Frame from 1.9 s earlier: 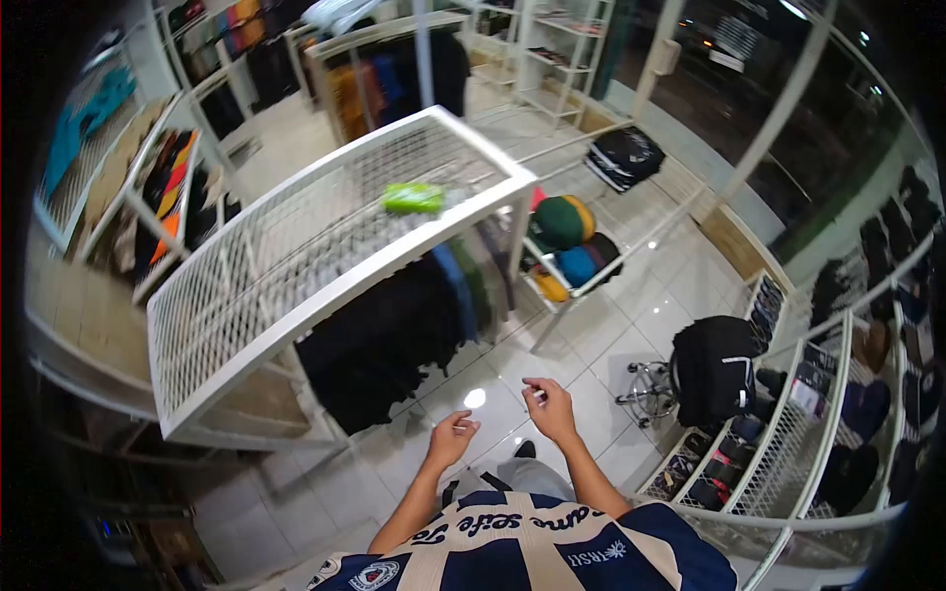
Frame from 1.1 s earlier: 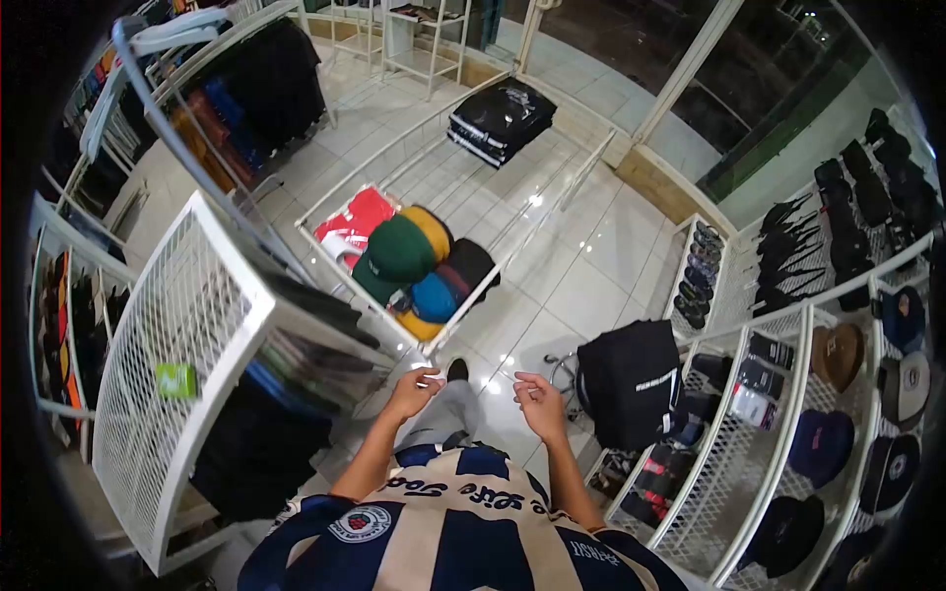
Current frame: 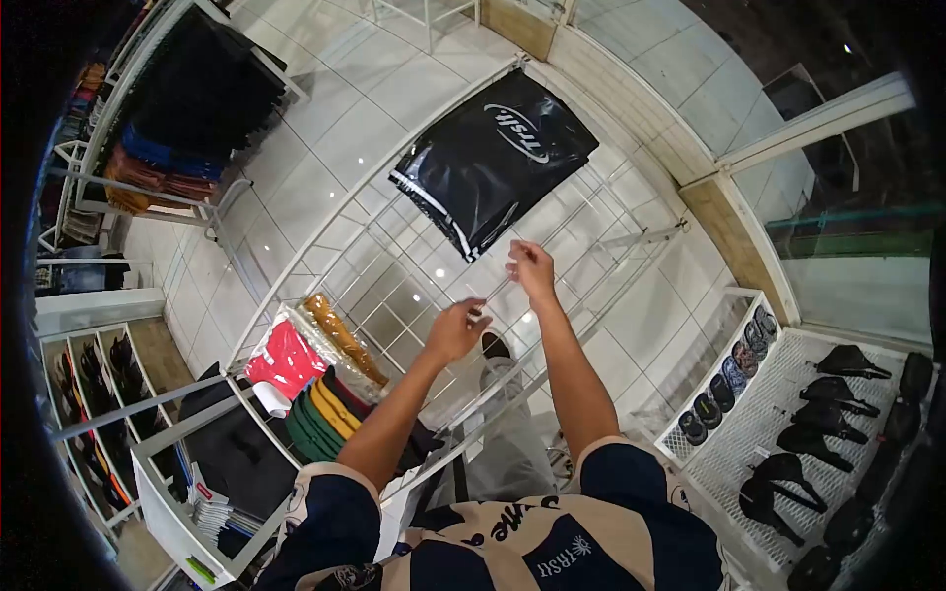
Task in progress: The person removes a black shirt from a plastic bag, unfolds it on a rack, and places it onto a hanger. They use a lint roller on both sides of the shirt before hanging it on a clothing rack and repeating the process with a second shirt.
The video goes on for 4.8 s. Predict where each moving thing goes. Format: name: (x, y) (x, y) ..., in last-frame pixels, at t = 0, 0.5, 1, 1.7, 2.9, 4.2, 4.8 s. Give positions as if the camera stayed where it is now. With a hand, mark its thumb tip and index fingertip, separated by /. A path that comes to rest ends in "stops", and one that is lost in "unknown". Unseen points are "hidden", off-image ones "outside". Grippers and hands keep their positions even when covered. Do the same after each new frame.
black plastic bag with white logo: (495, 155) (497, 151) (506, 155) (347, 341) outside (184, 540) (180, 536)
black T-shirt with red print: hidden hidden hidden hidden outside (175, 511) (177, 517)
left hand: (488, 321)/(482, 304) (493, 258)/(484, 242) (467, 251)/(461, 243) (299, 383)/(307, 368) outside (189, 575)/(189, 572) (184, 572)/(187, 570)
right hand: (509, 247)/(507, 243) (508, 192)/(521, 200) (513, 175)/(516, 173) (391, 373)/(382, 364) outside (178, 544)/(174, 535) (182, 551)/(182, 540)

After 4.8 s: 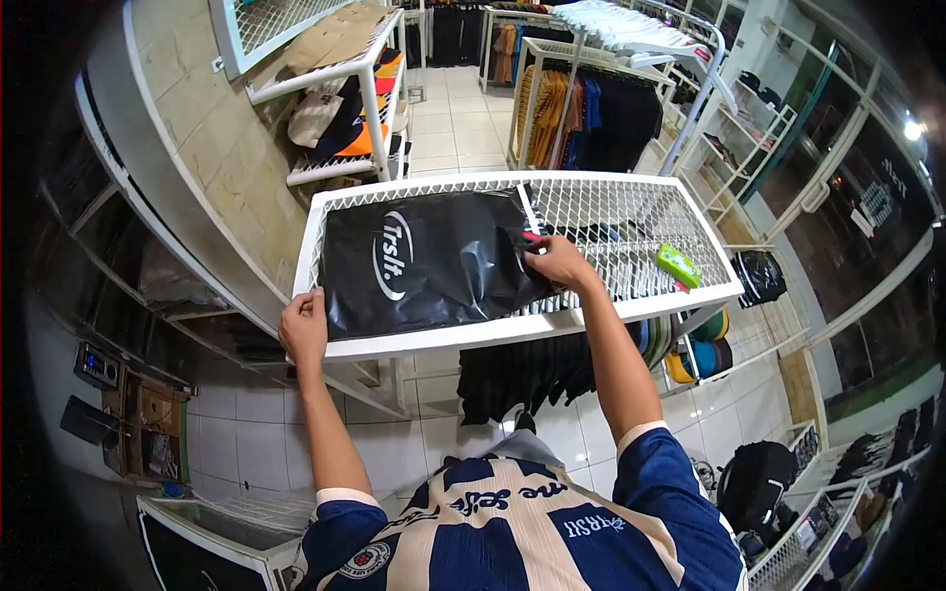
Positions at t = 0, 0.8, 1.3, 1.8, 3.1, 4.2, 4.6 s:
black plastic bag with white logo: (429, 263) (394, 301) (379, 367) (386, 535) outside outside outside
left hand: (318, 290)/(314, 299) (273, 357)/(279, 358) (324, 471)/(327, 471) (408, 571)/(391, 571) unknown
right hand: (520, 256)/(533, 256) (619, 217)/(627, 221) (458, 360)/(457, 366) (416, 556)/(424, 555) (180, 576)/(186, 577) (216, 590)/(206, 567) (237, 582)/(224, 566)

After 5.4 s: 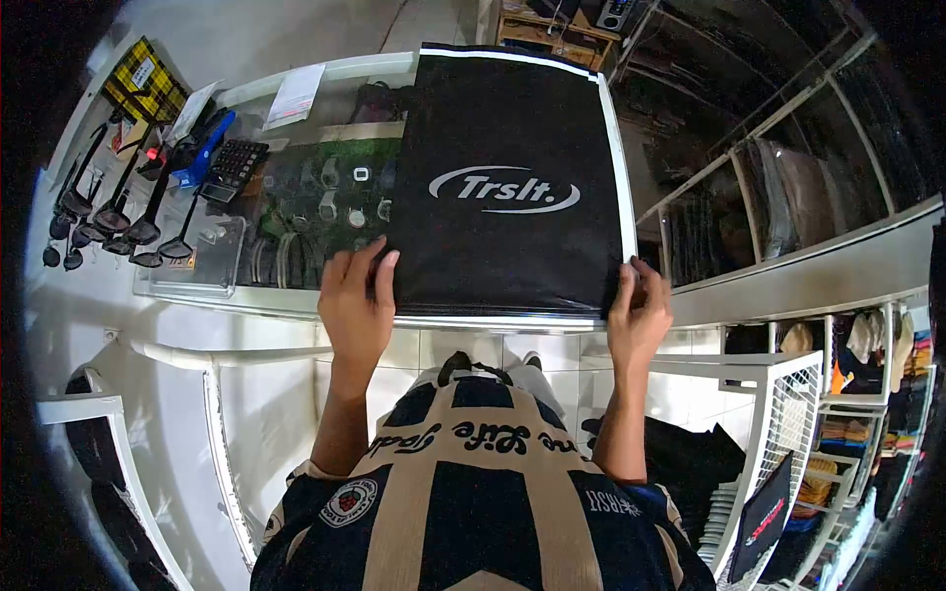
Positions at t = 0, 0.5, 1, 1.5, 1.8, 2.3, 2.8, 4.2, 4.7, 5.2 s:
black plastic bag with white logo: (507, 185) (789, 497) stops
black T-shirt with red print: (763, 517) (763, 517) (763, 517) (763, 517) (763, 517) (763, 517) (757, 525) (736, 527) (730, 517) (747, 535)
left hand: (391, 258)/(380, 240) (420, 327)/(405, 278) (407, 319)/(407, 285) (406, 319)/(386, 274) (544, 391)/(546, 348) (705, 529)/(721, 527) (744, 522)/(750, 522) (749, 528)/(748, 522) (760, 510)/(762, 497) (801, 540)/(807, 526)
right hand: (628, 270)/(637, 261) (578, 321)/(593, 289) (586, 321)/(596, 293) (597, 321)/(606, 295) (655, 411)/(676, 395) (688, 563)/(700, 560) (698, 554)/(703, 549) (752, 559)/(755, 560) (753, 558)/(749, 561) (785, 569)/(789, 562)

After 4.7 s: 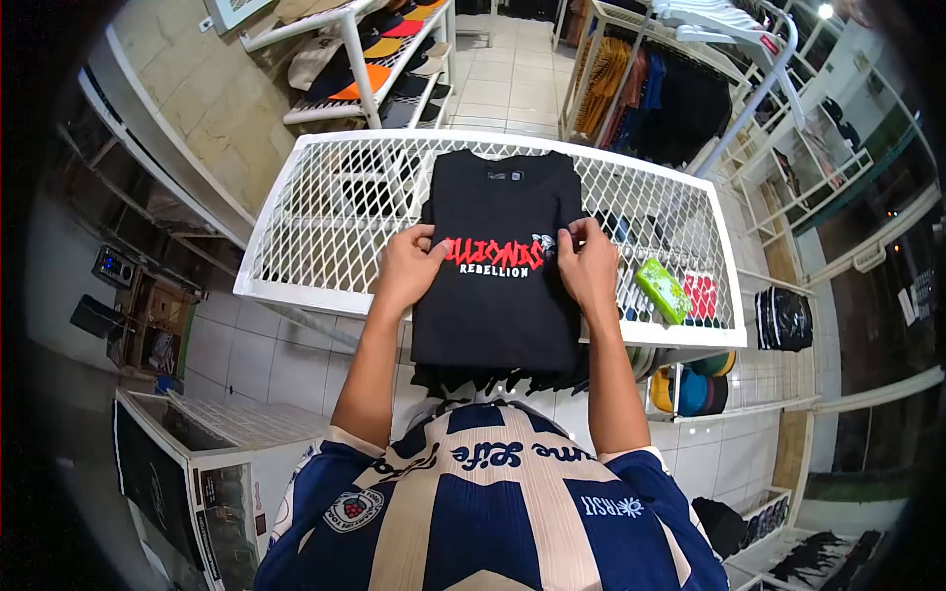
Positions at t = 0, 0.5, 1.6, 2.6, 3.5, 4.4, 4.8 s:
black T-shirt with red print: (498, 263) (509, 252) (518, 174) (504, 247) (503, 255) (486, 249) (493, 246)
left hand: (445, 246)/(434, 237) (457, 176)/(460, 148) (458, 145)/(425, 127) (439, 250)/(425, 204) (582, 176)/(557, 160) (457, 129)/(475, 131) (460, 135)/(472, 132)
right hand: (561, 233)/(573, 236) (570, 176)/(566, 161) (577, 147)/(605, 149) (571, 271)/(597, 243) (542, 348)/(573, 345) (516, 174)/(515, 179) (488, 105)/(502, 99)

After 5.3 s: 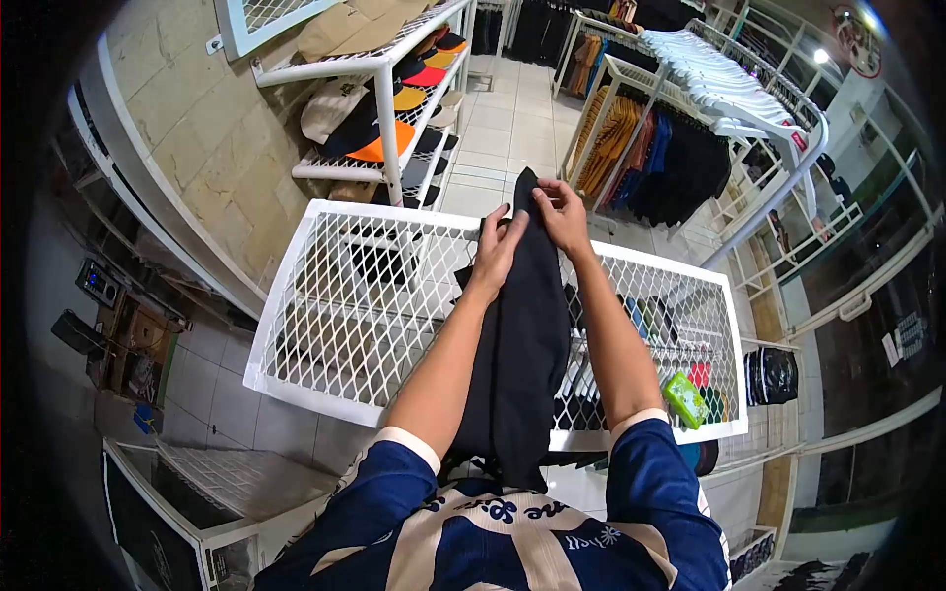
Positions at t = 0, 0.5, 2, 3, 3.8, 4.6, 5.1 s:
black T-shirt with red print: (517, 340) (524, 332) (527, 341) (524, 363) (576, 357) (566, 354) (519, 337)
left hand: (518, 222)/(518, 214) (504, 224)/(491, 214) (446, 390)/(429, 397) (421, 434)/(406, 434) (562, 450)/(563, 428) (545, 242)/(537, 227) (433, 136)/(421, 137)
right hand: (534, 189)/(537, 185) (560, 175)/(562, 180) (576, 353)/(586, 362) (509, 270)/(527, 265) (635, 249)/(641, 254) (595, 315)/(613, 300) (585, 316)/(612, 301)

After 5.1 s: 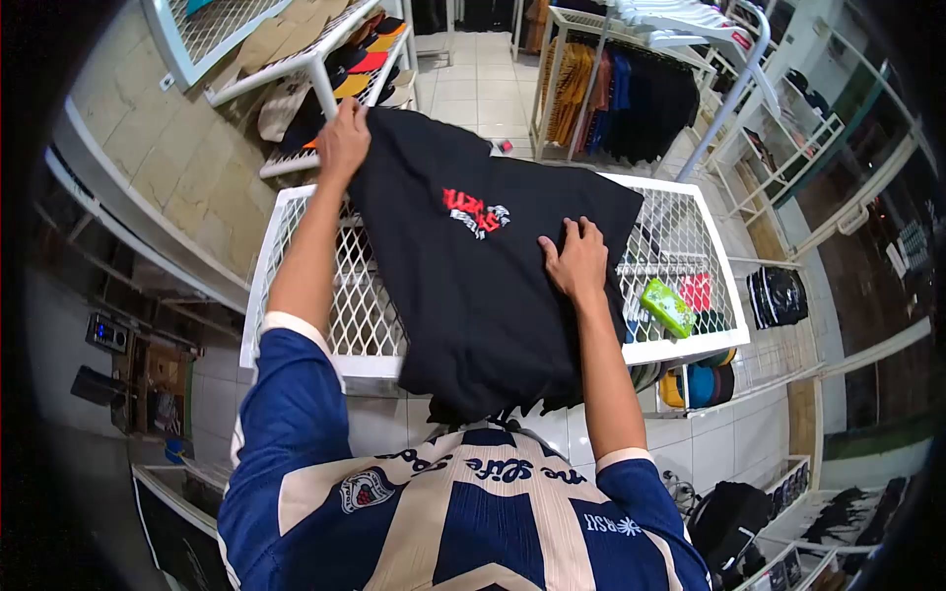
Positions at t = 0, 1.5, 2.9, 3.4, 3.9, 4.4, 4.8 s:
black T-shirt with red print: (480, 269) (469, 301) (466, 299) (480, 272) (469, 281) (447, 288) (446, 306)
left hand: (365, 105)/(356, 109) (351, 381)/(316, 365) (318, 262)/(322, 231) (355, 187)/(362, 196) (355, 212)/(351, 215) (334, 355)/(328, 319) (280, 338)/(276, 306)
right hand: (544, 239)/(570, 221) (648, 336)/(633, 334) (628, 225)/(624, 217) (618, 176)/(633, 169) (611, 193)/(632, 181) (607, 324)/(648, 282) (673, 320)/(689, 290)

